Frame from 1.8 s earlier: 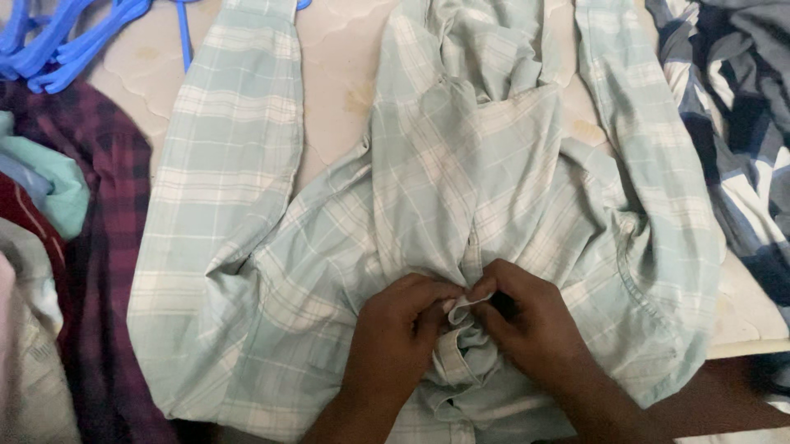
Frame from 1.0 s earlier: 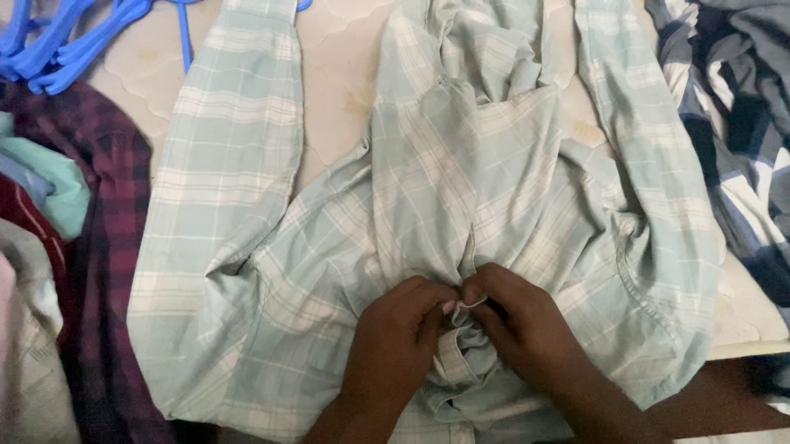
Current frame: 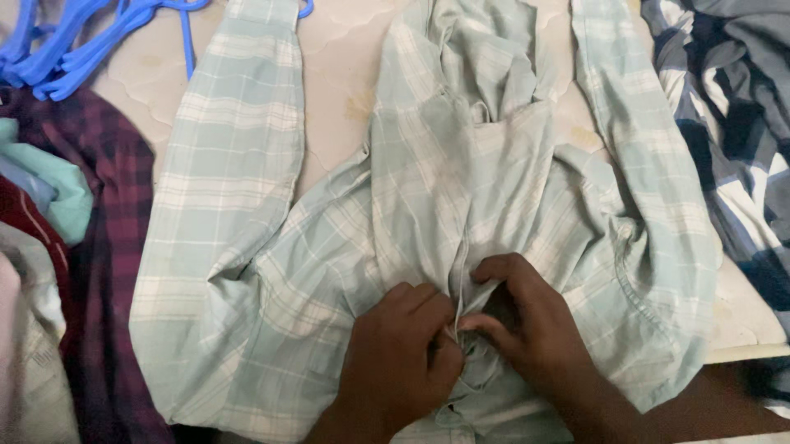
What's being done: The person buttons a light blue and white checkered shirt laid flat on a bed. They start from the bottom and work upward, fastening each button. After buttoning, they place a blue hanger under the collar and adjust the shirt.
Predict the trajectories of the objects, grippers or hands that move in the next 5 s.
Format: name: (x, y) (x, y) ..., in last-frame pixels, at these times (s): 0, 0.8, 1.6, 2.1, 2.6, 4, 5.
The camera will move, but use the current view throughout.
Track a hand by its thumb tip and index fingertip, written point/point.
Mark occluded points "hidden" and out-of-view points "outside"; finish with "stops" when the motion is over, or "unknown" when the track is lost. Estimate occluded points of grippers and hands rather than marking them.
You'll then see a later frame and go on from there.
left hand: (447, 341)/(440, 332) (443, 297)/(428, 290) (417, 307)/(452, 258) (439, 288)/(428, 272) (420, 277)/(419, 286) (446, 301)/(442, 289) (453, 304)/(445, 294)
right hand: (468, 322)/(482, 278) (464, 305)/(470, 249) (535, 296)/(522, 264) (474, 297)/(470, 271) (471, 303)/(465, 281) (466, 304)/(456, 298) (461, 303)/(460, 301)

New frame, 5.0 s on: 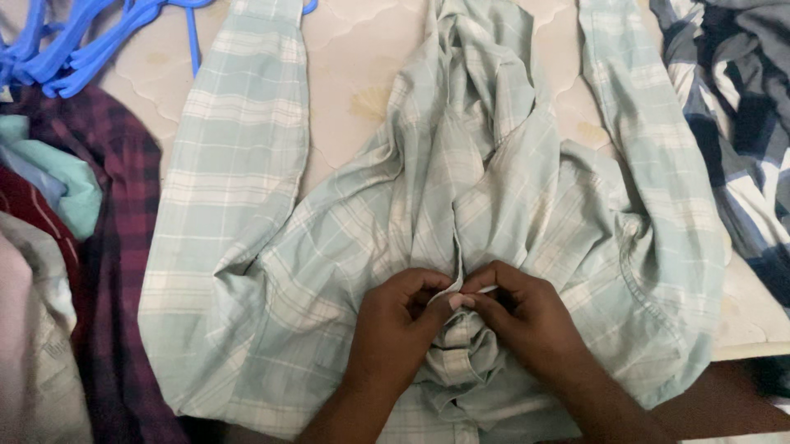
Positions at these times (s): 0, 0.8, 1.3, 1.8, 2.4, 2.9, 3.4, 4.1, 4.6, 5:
left hand: (459, 300)/(451, 290) (461, 300)/(454, 292) (459, 298)/(454, 287) (457, 301)/(460, 292) (461, 301)/(458, 298) (451, 298)/(456, 293) (451, 306)/(459, 293) (456, 332)/(450, 316) (454, 328)/(465, 299) (473, 318)/(458, 278)
right hand: (467, 300)/(466, 298) (468, 301)/(470, 300) (465, 303)/(466, 267) (465, 303)/(458, 288) (461, 299)/(468, 294) (474, 299)/(470, 292) (470, 304)/(473, 296) (483, 277)/(508, 243) (490, 280)/(490, 255) (483, 289)/(494, 279)

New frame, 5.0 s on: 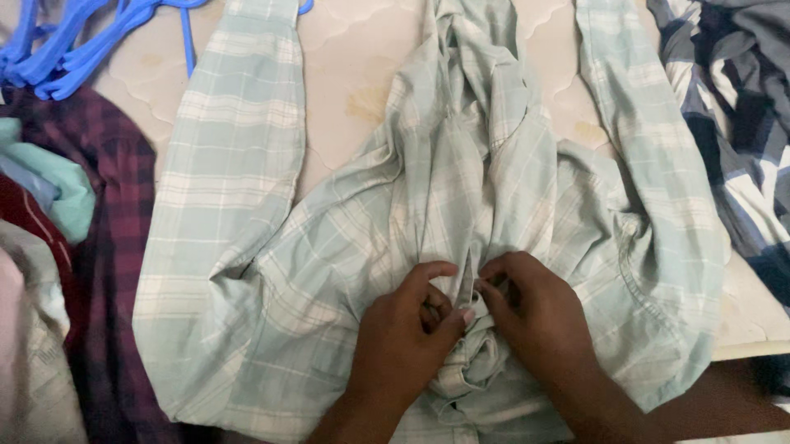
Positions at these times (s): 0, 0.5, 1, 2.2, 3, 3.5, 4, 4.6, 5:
light blue and white checkered shirt: (441, 236) (442, 236) (440, 236) (443, 234) (447, 228) (465, 241) (510, 197) (490, 201) (499, 235)
left hand: (470, 318)/(454, 278) (453, 321)/(447, 316) (457, 311)/(444, 315) (452, 321)/(438, 319) (472, 336)/(471, 331) (431, 287)/(434, 258) (356, 273)/(365, 250) (326, 256)/(253, 203) (350, 345)/(330, 309)
right hand: (480, 289)/(491, 278) (485, 296)/(463, 265) (488, 297)/(489, 280) (556, 238)/(564, 208) (487, 267)/(497, 263) (503, 280)/(505, 263) outside (401, 216)/(411, 161) (374, 400)/(349, 335)

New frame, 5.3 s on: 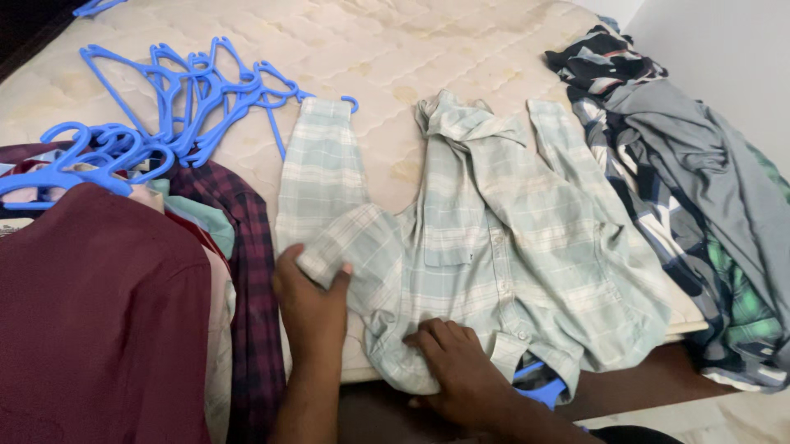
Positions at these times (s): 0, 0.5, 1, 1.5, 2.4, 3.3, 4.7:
light blue and white checkered shirt: (494, 247) (493, 255) (496, 248) (519, 257) (527, 260) (622, 304) (648, 348)
left hand: (352, 274)/(305, 257) (378, 271)/(371, 212) (453, 330)/(456, 324) (422, 365)/(419, 348) (541, 380)/(541, 339) (560, 361)/(521, 309) (613, 285)/(629, 270)
right hand: (416, 404)/(407, 342) (428, 323)/(418, 310) (482, 246)/(467, 242) (619, 240)/(597, 237) (544, 282)/(529, 269) (671, 413)/(628, 350) (689, 285)/(682, 260)

